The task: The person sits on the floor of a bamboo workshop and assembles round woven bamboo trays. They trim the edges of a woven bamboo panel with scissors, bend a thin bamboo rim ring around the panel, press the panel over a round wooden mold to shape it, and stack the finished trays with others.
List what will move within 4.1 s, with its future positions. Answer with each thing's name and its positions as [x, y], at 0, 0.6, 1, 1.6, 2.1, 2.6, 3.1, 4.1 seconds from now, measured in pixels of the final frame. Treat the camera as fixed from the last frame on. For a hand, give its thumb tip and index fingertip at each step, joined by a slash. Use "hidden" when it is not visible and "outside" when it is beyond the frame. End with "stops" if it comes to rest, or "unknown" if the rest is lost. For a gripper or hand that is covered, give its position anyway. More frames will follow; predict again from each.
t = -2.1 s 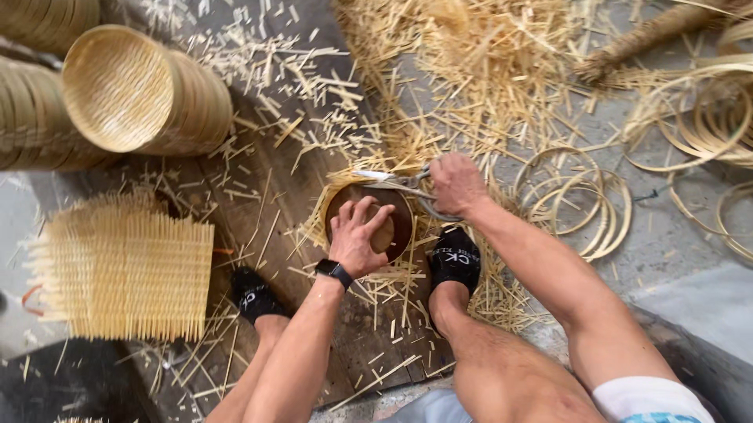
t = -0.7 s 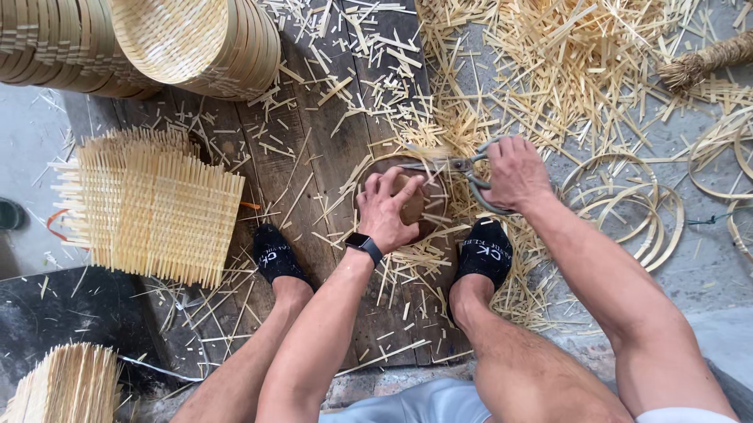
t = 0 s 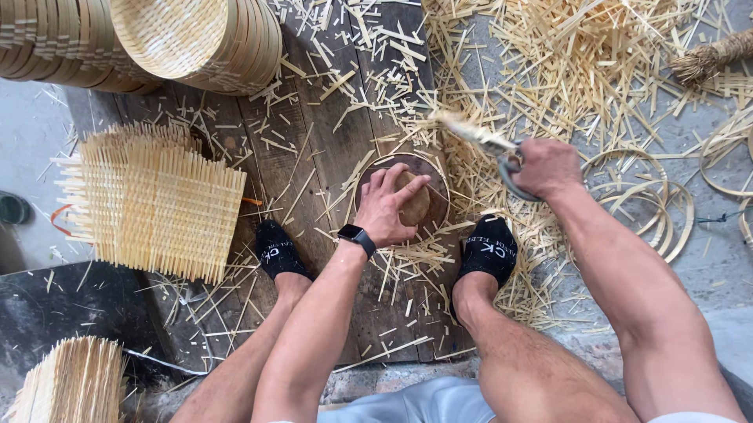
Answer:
large metal scissors: [494, 146] [525, 138] stops
round dark wooden mold: [402, 197] [420, 209] [415, 205] [415, 193] [435, 190] [490, 199] [450, 193] [411, 178]
round woven bamboo tray: [402, 197] [420, 202] [414, 204] [415, 194] [422, 183] [379, 179] [367, 106] [191, 18]
left hand: [412, 227]/[421, 175] [413, 161]/[405, 157] [374, 193]/[367, 188] [392, 225]/[397, 227] [404, 220]/[392, 190] [338, 169]/[330, 166] [360, 167]/[371, 150] [252, 178]/[198, 146]
right hand: [510, 163]/[531, 163] [449, 186]/[455, 188] [455, 208]/[456, 208] [453, 216]/[453, 219] [434, 206]/[449, 178] [526, 200]/[494, 193] [478, 210]/[467, 193] [439, 199]/[426, 210]

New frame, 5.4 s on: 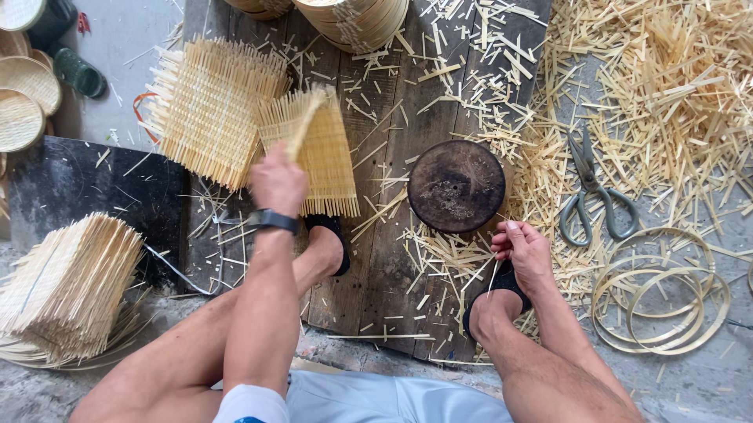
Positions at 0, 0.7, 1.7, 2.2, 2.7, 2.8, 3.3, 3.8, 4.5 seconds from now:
woven bamboo panel (tray body): [308, 127] [452, 163] [461, 191] [460, 193] [459, 190] [453, 191] [445, 194] [458, 195] [458, 195]
square woven bamboo panel: [315, 165] [462, 208] [242, 173] stops
thin bamboo rim ring: hidden hidden hidden hidden hidden hidden [664, 295] [706, 305] [533, 346]
left hand: [289, 164]/[290, 149] [403, 221]/[427, 206] [351, 188]/[314, 153] [412, 189]/[406, 181] [434, 238]/[462, 203] [435, 247]/[460, 206] [429, 254]/[452, 215] [471, 235]/[466, 190] [485, 222]/[504, 254]
right hand: [512, 223]/[500, 227] [564, 201]/[525, 193] [507, 234]/[523, 222] [500, 208]/[509, 193] [498, 209]/[513, 198] [506, 213]/[524, 204] [620, 312]/[640, 315] [640, 339]/[645, 335] [510, 281]/[529, 271]

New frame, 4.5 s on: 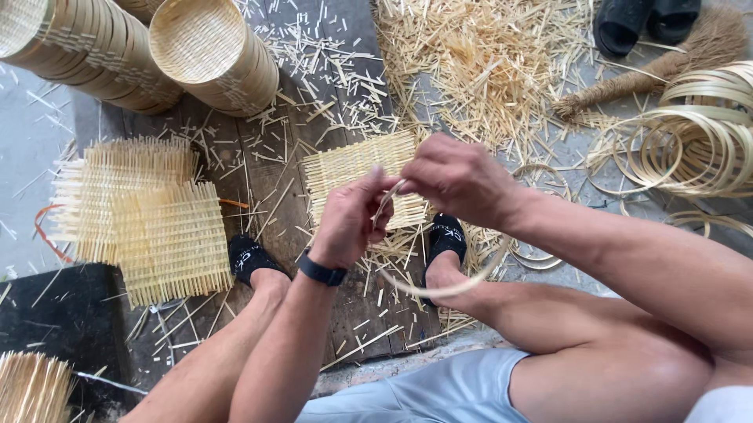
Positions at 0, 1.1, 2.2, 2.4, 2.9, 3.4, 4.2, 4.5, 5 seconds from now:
thin bamboo rim ring: [438, 237] [377, 215] [367, 188] [369, 188] [371, 188] [373, 187] [373, 198] [369, 194] hidden
left hand: [370, 166]/[394, 187] [309, 168]/[307, 197] [328, 196]/[321, 192] [330, 198]/[324, 197] [333, 199]/[325, 196] [349, 163]/[344, 152] [357, 162]/[360, 166] [370, 169]/[360, 162] [376, 236]/[369, 218]
right hand: [398, 192]/[404, 178] [412, 169]/[398, 177] [404, 175]/[406, 169] [404, 173]/[407, 168] [406, 176]/[408, 169] [362, 224]/[359, 180] [375, 157]/[374, 164] [419, 117]/[415, 118] [468, 186]/[477, 166]

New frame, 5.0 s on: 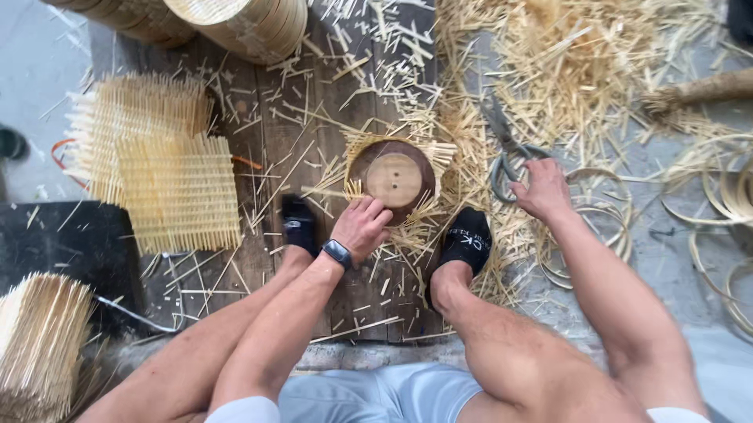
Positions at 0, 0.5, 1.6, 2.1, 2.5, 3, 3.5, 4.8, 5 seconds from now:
large metal scissors: [511, 149] [518, 183] [466, 165] [461, 167] [455, 167] [467, 162] [450, 169] stops
round dark wooden mold: [393, 180] [406, 185] [405, 190] [409, 194] [406, 192] [399, 193] stops
woven bamboo panel (tray body): [394, 174] [400, 176] [402, 184] [406, 188] [403, 186] [397, 186] [390, 184] [394, 185] [396, 184]
left hand: [393, 227]/[388, 208] [427, 204]/[417, 160] [416, 217]/[415, 164] [427, 221]/[418, 164] [418, 213]/[411, 161] [417, 221]/[407, 166] [418, 210]/[389, 159] [415, 217]/[402, 160] [412, 223]/[412, 164]
right hand: [511, 184]/[527, 162] [506, 207]/[518, 205] [485, 177]/[504, 170] [486, 185]/[504, 170] [486, 177]/[498, 173] [485, 172]/[501, 169] [485, 174]/[493, 175] [470, 182]/[490, 173] [479, 180]/[491, 179]

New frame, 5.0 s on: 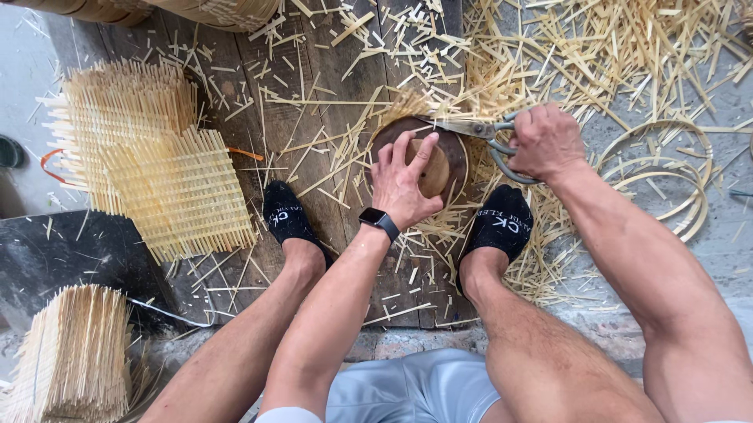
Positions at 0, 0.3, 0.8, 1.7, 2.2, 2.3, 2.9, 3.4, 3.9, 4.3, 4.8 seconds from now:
large metal scissors: [485, 130] [477, 128] [481, 129] [577, 82] stops
round dark wooden mold: [420, 162] [422, 162] [421, 169] [429, 179] [429, 179] [431, 178] [429, 162] [431, 166] [523, 153] [554, 144] [544, 150]
woven bamboo panel (tray body): [419, 160] [422, 162] [419, 169] [424, 174] [435, 175] [432, 174] [430, 162] [414, 154] [395, 150] [389, 128] outside
left hand: [440, 201]/[436, 134] [443, 198]/[449, 142] [434, 207]/[451, 155] [398, 117]/[394, 129] [416, 119]/[405, 115] [392, 136]/[382, 133] [386, 179]/[394, 185] [397, 187]/[391, 162] [345, 122]/[350, 130] [425, 174]/[427, 153] outside
right hand: [517, 139]/[533, 135] [507, 137]/[528, 126] [515, 135]/[530, 127] [501, 154]/[512, 139] [476, 167]/[484, 162] [476, 177]/[486, 167] [475, 180]/[473, 181] [459, 179]/[485, 142] [550, 153]/[522, 134] [573, 153]/[560, 135] [565, 156]/[568, 130]

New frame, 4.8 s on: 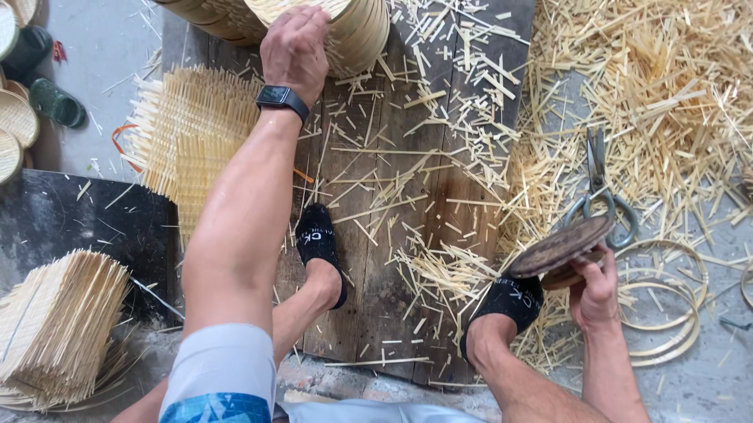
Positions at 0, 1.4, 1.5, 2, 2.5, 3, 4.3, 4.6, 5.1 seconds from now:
round dark wooden mold: [561, 248] [448, 202] hidden hidden hidden hidden hidden hidden hidden
woven bamboo panel (tray body): [300, 5] hidden hidden hidden outside stops
square woven bamboo panel: [200, 182] [341, 168] [434, 211] [451, 213] [450, 227] [455, 233] stops
thin bamboo rim ring: hidden hidden hidden [647, 327] [647, 327] [623, 332] outside [514, 338] [486, 289]
left hand: [321, 24]/[328, 15] [352, 226]/[360, 204] [410, 251]/[434, 231] [403, 207]/[394, 190] [386, 219]/[364, 193] [325, 198]/[298, 181] [455, 233]/[453, 303] [432, 216]/[463, 241] [435, 189]/[427, 207]
right hand: [579, 258]/[584, 236] [507, 222]/[499, 216] [519, 215]/[505, 209] [494, 223]/[502, 211] [628, 283]/[656, 285] [652, 358]/[655, 366] [473, 327]/[482, 330] [534, 266]/[542, 229] [574, 219]/[549, 239]

